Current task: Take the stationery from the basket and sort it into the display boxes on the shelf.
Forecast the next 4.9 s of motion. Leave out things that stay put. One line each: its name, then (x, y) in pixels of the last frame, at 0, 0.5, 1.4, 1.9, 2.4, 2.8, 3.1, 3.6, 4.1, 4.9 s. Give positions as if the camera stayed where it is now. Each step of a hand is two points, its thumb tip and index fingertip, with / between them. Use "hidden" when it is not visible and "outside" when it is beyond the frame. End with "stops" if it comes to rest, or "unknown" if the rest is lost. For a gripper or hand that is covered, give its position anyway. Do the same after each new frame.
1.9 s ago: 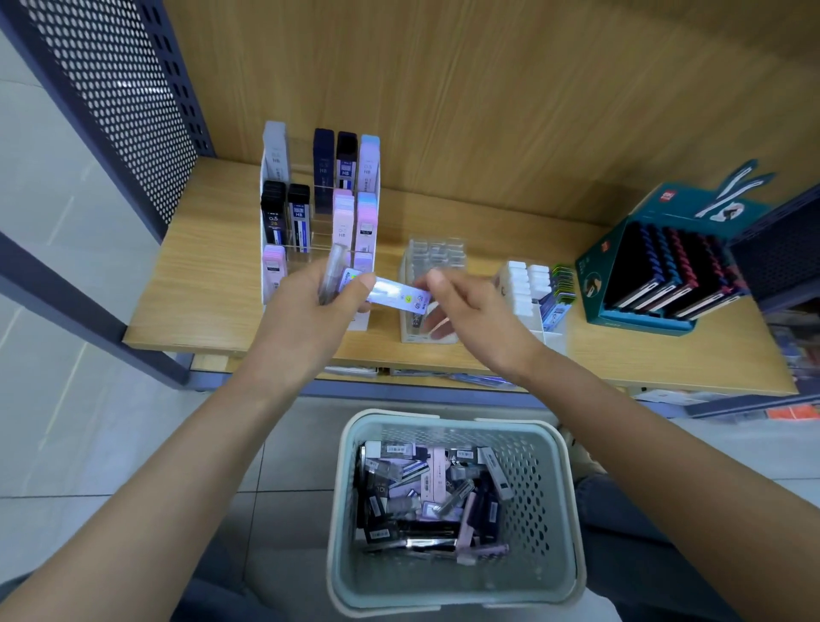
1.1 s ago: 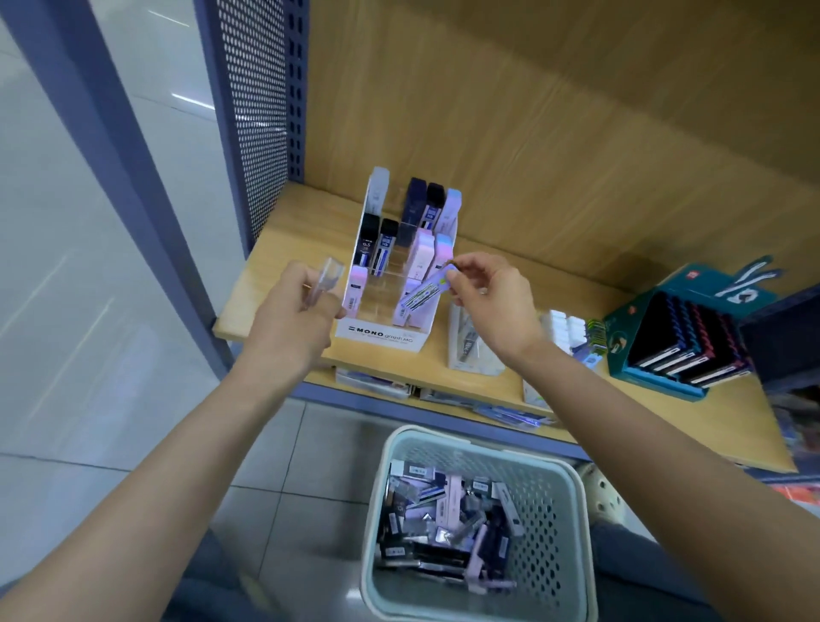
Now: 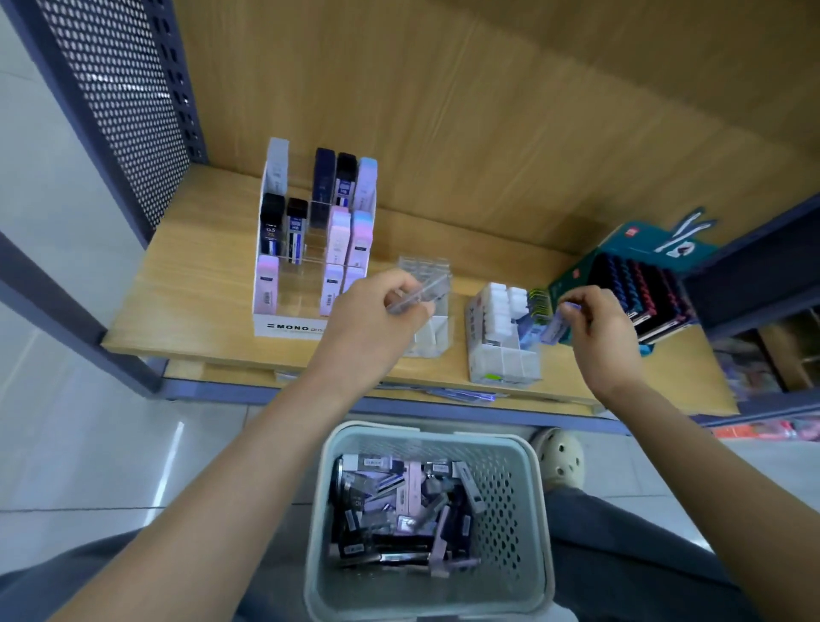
purple lead refill pack: (556, 326) (534, 335) stops
clear lead refill case: (418, 294) (466, 310) (477, 345) (490, 402) (493, 292) (447, 297) (441, 299) stops
left hand: (433, 300)/(428, 311) (477, 316)/(478, 325) (475, 348)/(477, 352) (483, 407)/(495, 403) (422, 314)/(430, 285) (410, 315)/(426, 289) (407, 314)/(428, 287) (398, 328)/(419, 291) (405, 511)/(407, 477) (386, 520)/(384, 490)
right hand: (570, 302)/(563, 303) (552, 331)/(546, 324) (504, 330)/(508, 336) (518, 405)/(524, 400) (506, 280)/(504, 277) (454, 290)/(451, 286) (451, 287)/(443, 282) (460, 319)/(459, 303) (429, 496)/(418, 472) (417, 510)/(418, 476)

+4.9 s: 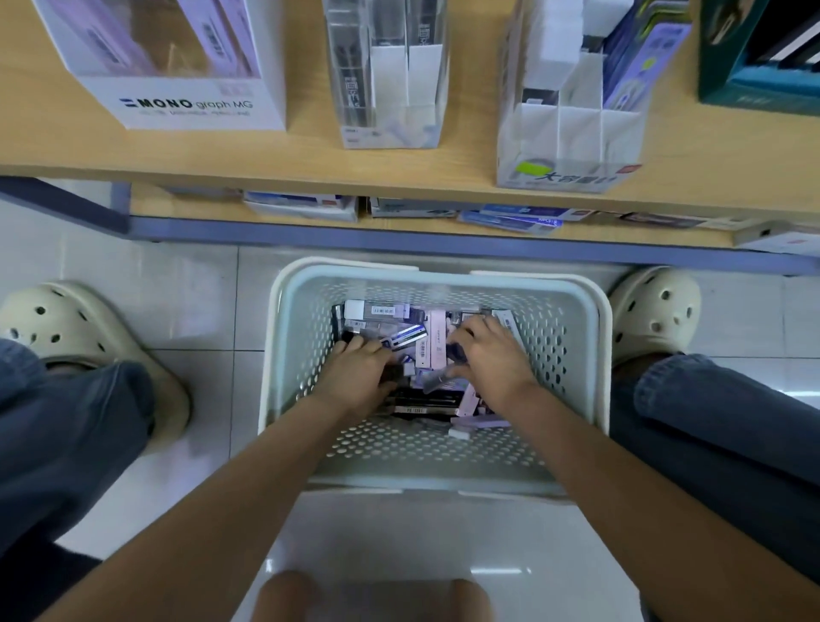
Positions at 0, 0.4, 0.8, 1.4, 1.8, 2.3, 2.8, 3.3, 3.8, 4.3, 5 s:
clear lead case with barcode label: hidden hidden (380, 349) (343, 363) (287, 342) (283, 348) (296, 386) (256, 491) hidden hidden hidden
clear case with dark leads: hidden hidden hidden (303, 352) (248, 337) (247, 340) (259, 363) (208, 426) hidden hidden hidden
pale pink lead case: (437, 337) (437, 337) (437, 337) (437, 337) (433, 335) (407, 345) (435, 338) (417, 354) (358, 333) outside (49, 17)
left hand: (400, 373)/(401, 341) (407, 370)/(395, 357) (388, 353)/(384, 361) (340, 335)/(336, 353) (283, 321)/(272, 340) (281, 324)/(269, 344) (295, 352)/(282, 370) (268, 400)/(266, 429) unknown
right hand: (439, 365)/(446, 327) (446, 394)/(438, 355) (441, 356)/(441, 341) (391, 351)/(381, 350) (419, 353)/(443, 339) (387, 348)/(424, 347) (435, 353)/(439, 341) (411, 345)/(414, 357) (342, 269)/(315, 283) outside (77, 18)/outside

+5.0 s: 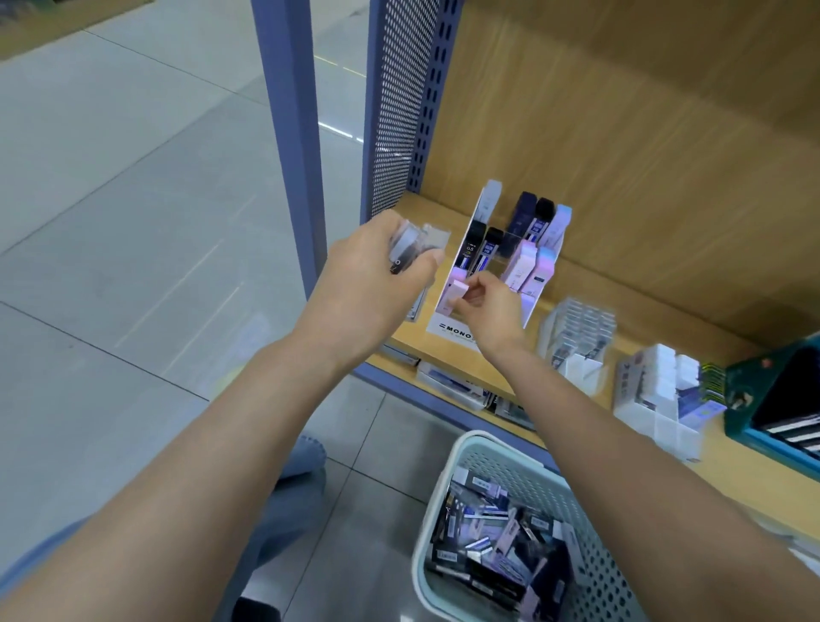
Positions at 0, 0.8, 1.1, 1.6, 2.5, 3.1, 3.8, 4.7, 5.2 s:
clear lead case with barcode label: (425, 273) (441, 301) (472, 325) (605, 345) (582, 347) (573, 359) stops
clear case with dark leads: (402, 246) (425, 273) (454, 296) (518, 325) (527, 341) (545, 380) (646, 344) (602, 346) (599, 349)
left hand: (441, 238)/(419, 253) (458, 277)/(449, 288) (492, 307)/(482, 315) (525, 334)/(515, 327) (524, 345)/(534, 347) (551, 385)/(562, 376) (575, 344)/(590, 329) (558, 356)/(583, 335) (519, 455)/(548, 433)
right hand: (455, 298)/(460, 288) (444, 321)/(449, 299) (474, 329)/(486, 317) (633, 334)/(629, 332) (604, 345)/(600, 327) (560, 401)/(564, 393) (675, 344)/(662, 333) (619, 346)/(602, 327) (586, 460)/(588, 436)

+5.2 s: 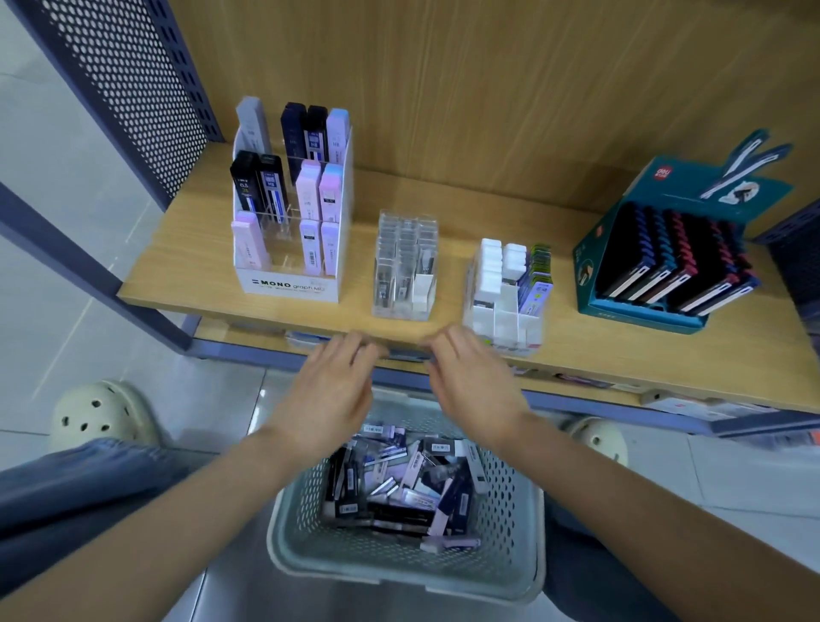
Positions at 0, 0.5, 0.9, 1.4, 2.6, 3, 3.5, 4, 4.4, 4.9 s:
purple lead refill pack: hidden hidden hidden (418, 483) (488, 354) (551, 292) (542, 271) (554, 295) (537, 298) (535, 300)
white-capped lead case: hidden hidden hidden (364, 467) (333, 353) (360, 337) (413, 318) (440, 303) (430, 298) (426, 322)
left hand: (356, 394)/(380, 363) (374, 507)/(384, 474) (365, 517)/(373, 498) (379, 466)/(374, 467) (334, 394)/(328, 408) (372, 367)/(370, 371) (432, 334)/(432, 336) (455, 317)/(460, 319) (453, 309)/(454, 305) (444, 339)/(466, 331)
right hand: (431, 378)/(424, 353) (421, 507)/(413, 472) (418, 517)/(417, 488) (411, 486)/(412, 477) (513, 328)/(497, 326) (563, 280)/(559, 277) (546, 236)/(541, 240) (550, 291)/(555, 289) (546, 290)/(537, 284) (513, 283)/(505, 285)

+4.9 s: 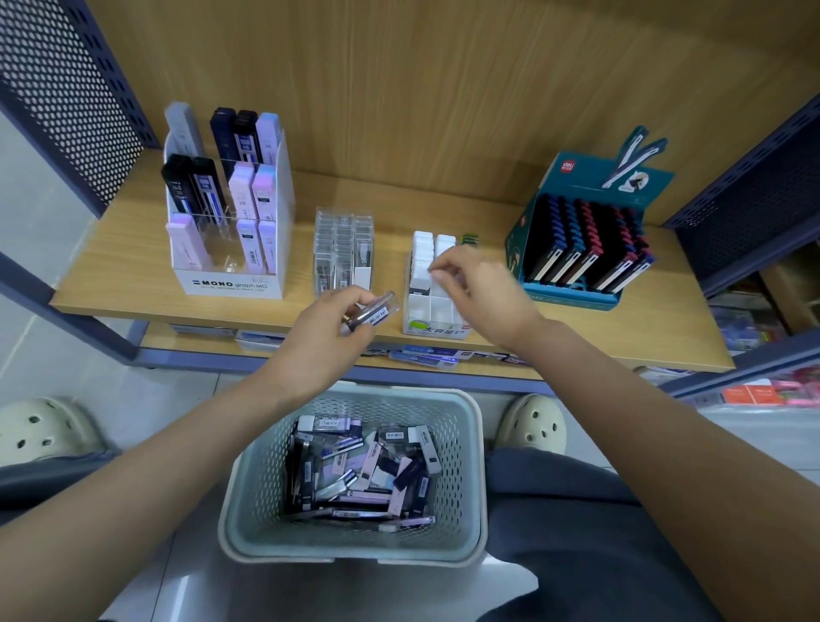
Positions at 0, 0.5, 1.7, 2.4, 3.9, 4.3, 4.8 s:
white-capped lead case: (369, 313) (344, 316) (448, 256) (442, 277) stops
left hand: (372, 320)/(391, 311) (355, 319)/(352, 303) (408, 289)/(434, 255) (400, 292)/(433, 255) (327, 518)/(320, 510) (317, 456)/(315, 467) (298, 446)/(301, 456)
right hand: (436, 268)/(432, 271) (354, 339)/(357, 326) (449, 241)/(451, 232) (452, 259)/(454, 258) (362, 509)/(370, 486) (360, 510)/(363, 482) (353, 508)/(355, 495)

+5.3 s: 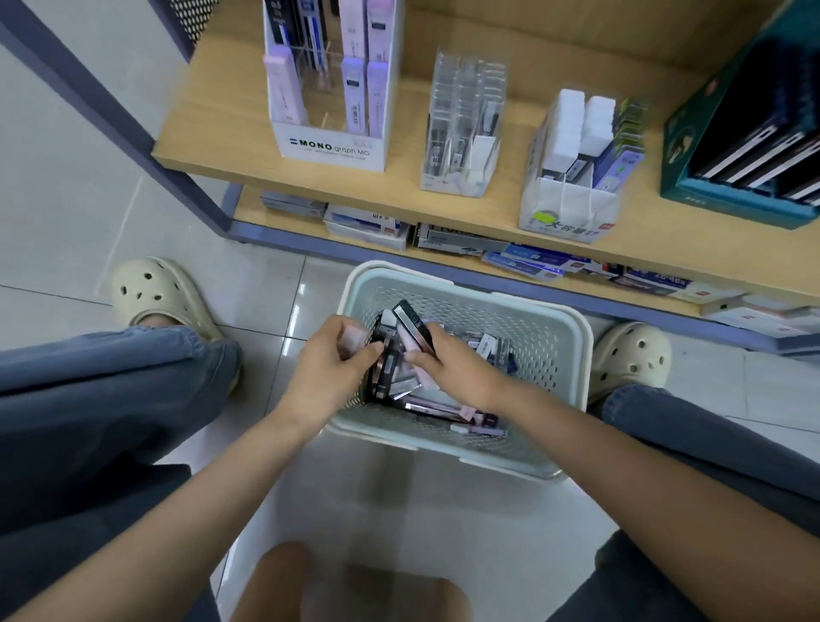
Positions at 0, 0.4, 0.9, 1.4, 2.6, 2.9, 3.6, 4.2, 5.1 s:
translucent lead case with pale cap: (352, 339) (361, 315) (383, 282) (430, 162) (803, 69) outside outside (812, 80) (805, 72)
bunch of pink lead cases: (413, 349) (416, 306) (441, 315) (482, 196) outside outside outside outside outside
slim black case with metal strip: (415, 328) (420, 271) (455, 280) (555, 222) outside outside outside outside outside
left hand: (379, 340)/(369, 336) (401, 296)/(403, 318) (440, 267)/(422, 315) (470, 141)/(480, 198) outside outside outside outside outside
right hand: (403, 350)/(415, 346) (396, 301)/(388, 283) (412, 306)/(394, 284) (575, 194)/(530, 220) outside outside outside outside outside

